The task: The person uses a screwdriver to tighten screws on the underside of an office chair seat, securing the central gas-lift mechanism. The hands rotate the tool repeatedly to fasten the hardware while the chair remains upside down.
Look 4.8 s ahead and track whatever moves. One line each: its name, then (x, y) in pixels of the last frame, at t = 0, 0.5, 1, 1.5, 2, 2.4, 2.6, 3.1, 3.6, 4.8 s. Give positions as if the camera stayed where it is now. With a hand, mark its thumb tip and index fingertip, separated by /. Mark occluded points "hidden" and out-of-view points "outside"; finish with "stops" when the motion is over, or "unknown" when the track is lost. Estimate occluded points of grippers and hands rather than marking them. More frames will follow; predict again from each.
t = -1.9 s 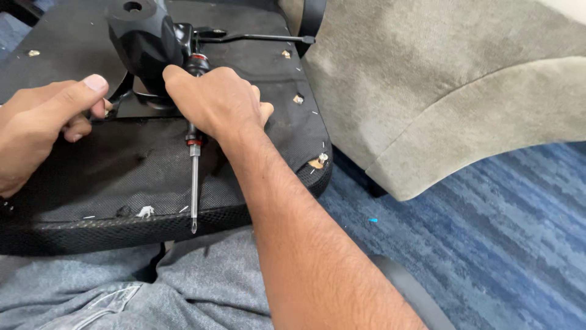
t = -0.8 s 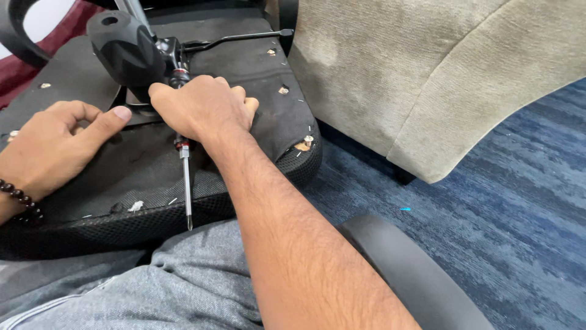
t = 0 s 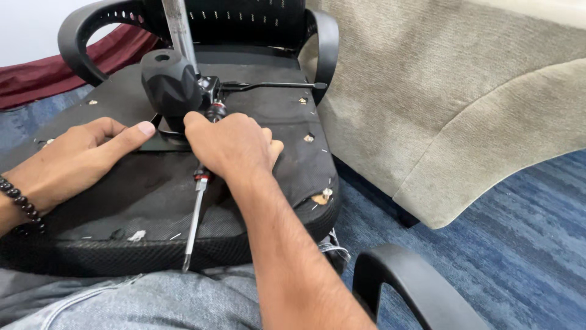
black and red screwdriver: (203, 171) (207, 162) (213, 162) (247, 120) (229, 120) (149, 166) (139, 175) (88, 165) (114, 174) (123, 217)
left hand: (145, 129)/(125, 146) (144, 122)/(124, 148) (131, 132)/(118, 152) (131, 146)/(119, 135) (157, 159)/(129, 130) (156, 169)/(164, 148) (156, 175)/(156, 153) (158, 179)/(161, 157) (163, 184)/(167, 158) (158, 186)/(171, 157)
right hand: (194, 121)/(225, 137) (197, 112)/(219, 132) (196, 110)/(226, 122) (284, 69)/(262, 97) (220, 100)/(224, 124) (107, 169)/(145, 162) (96, 185)/(135, 162) (84, 188)/(85, 151) (111, 203)/(102, 139) (107, 236)/(96, 182)

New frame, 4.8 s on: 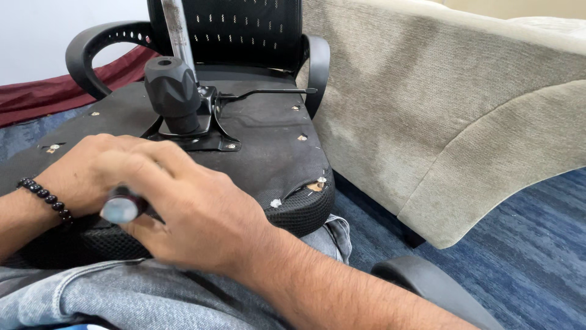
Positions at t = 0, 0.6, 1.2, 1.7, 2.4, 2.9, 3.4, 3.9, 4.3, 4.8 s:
black and red screwdriver: (128, 201) (160, 161) (143, 170) (121, 163) (140, 167) (187, 142) (153, 164) (143, 168) (187, 135) (191, 138)
left hand: (161, 186)/(175, 159) (162, 180)/(158, 165) (157, 188)/(155, 174) (163, 168)/(165, 149) (173, 168)/(169, 155) (167, 161)/(174, 151) (177, 173)/(178, 142) (177, 171)/(182, 144) (175, 160)/(170, 145) (173, 158)/(175, 147)
right hand: (113, 218)/(107, 166) (120, 179)/(163, 151) (119, 197)/(154, 154) (123, 188)/(110, 147) (131, 189)/(139, 141) (155, 140)/(191, 152) (114, 183)/(133, 139) (112, 187)/(137, 150) (142, 130)/(177, 134) (152, 138)/(178, 127)

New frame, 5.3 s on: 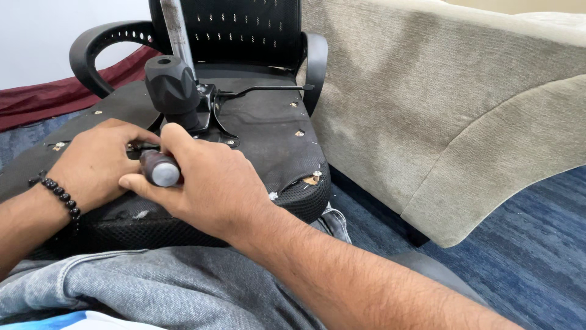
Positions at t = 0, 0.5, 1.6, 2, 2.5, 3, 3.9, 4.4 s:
black and red screwdriver: (156, 164) (127, 185) (137, 177) (165, 159) (166, 154) (142, 171) (155, 169) (151, 174)
left hand: (154, 168)/(152, 145) (150, 174)/(151, 145) (157, 174)/(153, 149) (147, 162)/(146, 142) (150, 161)/(136, 141) (152, 165)/(146, 148) (149, 173)/(138, 146) (154, 173)/(141, 143)
right hand: (132, 184)/(168, 161) (118, 209)/(113, 170) (112, 203)/(135, 158) (135, 168)/(187, 159) (133, 164)/(176, 156) (128, 194)/(138, 154) (130, 186)/(154, 156) (127, 190)/(150, 161)

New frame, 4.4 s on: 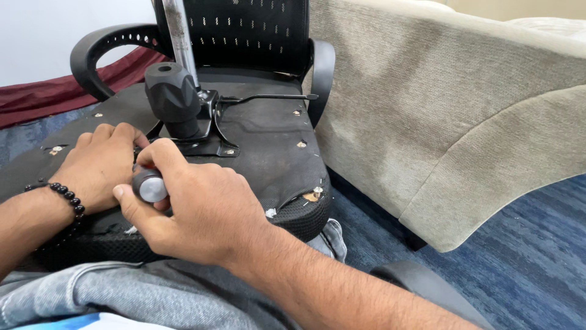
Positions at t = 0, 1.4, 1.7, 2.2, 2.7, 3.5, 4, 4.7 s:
black and red screwdriver: (147, 182) (159, 180) (166, 179) (163, 182) (162, 184) (162, 187) (187, 165) (211, 149)
left hand: (151, 178)/(138, 147) (145, 172)/(128, 144) (145, 173)/(126, 145) (157, 171)/(137, 141) (157, 169)/(142, 139) (159, 167)/(134, 141) (169, 168)/(162, 139) (194, 166)/(189, 131)
right hand: (123, 199)/(147, 169) (138, 195)/(156, 169) (147, 194)/(161, 167) (150, 200)/(150, 167) (149, 204)/(151, 172) (151, 208)/(153, 174) (166, 169)/(190, 156) (194, 148)/(223, 158)

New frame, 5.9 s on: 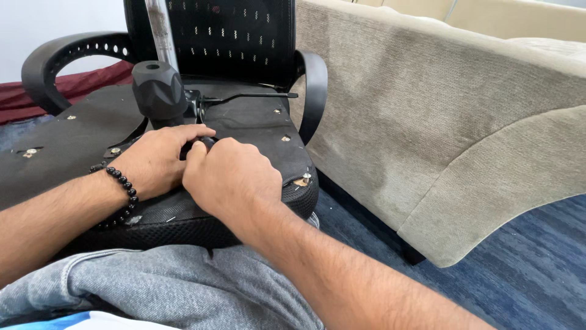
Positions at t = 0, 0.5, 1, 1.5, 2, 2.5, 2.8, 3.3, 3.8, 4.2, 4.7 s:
black and red screwdriver: (206, 145) (199, 143) (198, 147) (203, 154) (199, 154) (202, 149) (201, 163) (208, 159) (197, 159) (201, 154) (208, 158)
left hand: (203, 161)/(211, 132) (202, 163)/(214, 138) (207, 161)/(211, 138) (199, 167)/(211, 130) (204, 167)/(220, 146) (208, 175)/(216, 136) (203, 176)/(222, 144) (205, 177)/(222, 140) (201, 185)/(222, 140) (208, 182)/(218, 136) (208, 183)/(219, 137)
right hand: (200, 150)/(218, 174) (182, 166)/(218, 157) (209, 144)/(220, 182) (191, 162)/(217, 185) (180, 164)/(208, 184) (197, 153)/(222, 170) (184, 170)/(222, 145) (188, 169)/(225, 150) (183, 180)/(209, 168) (192, 184)/(219, 185) (196, 168)/(228, 174)

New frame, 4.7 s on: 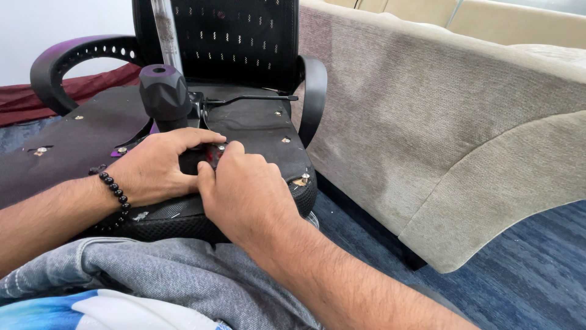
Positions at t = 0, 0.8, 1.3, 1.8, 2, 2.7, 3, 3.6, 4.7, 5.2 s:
black and red screwdriver: (212, 156) (209, 163) (207, 162) (211, 162) (213, 160) (205, 161) (197, 169) (207, 159) stops
left hand: (212, 181)/(223, 136) (211, 180)/(224, 136) (211, 181)/(221, 139) (210, 178)/(221, 138) (212, 181)/(219, 140) (206, 181)/(218, 140) (207, 185)/(220, 150) (208, 179)/(219, 139) stops
right hand: (201, 165)/(232, 172) (189, 176)/(236, 169) (193, 175)/(230, 181) (181, 172)/(234, 177) (198, 160)/(232, 190) (196, 175)/(221, 169) (186, 179)/(206, 155) (191, 172)/(227, 166) (196, 176)/(232, 168) (192, 177)/(229, 174)

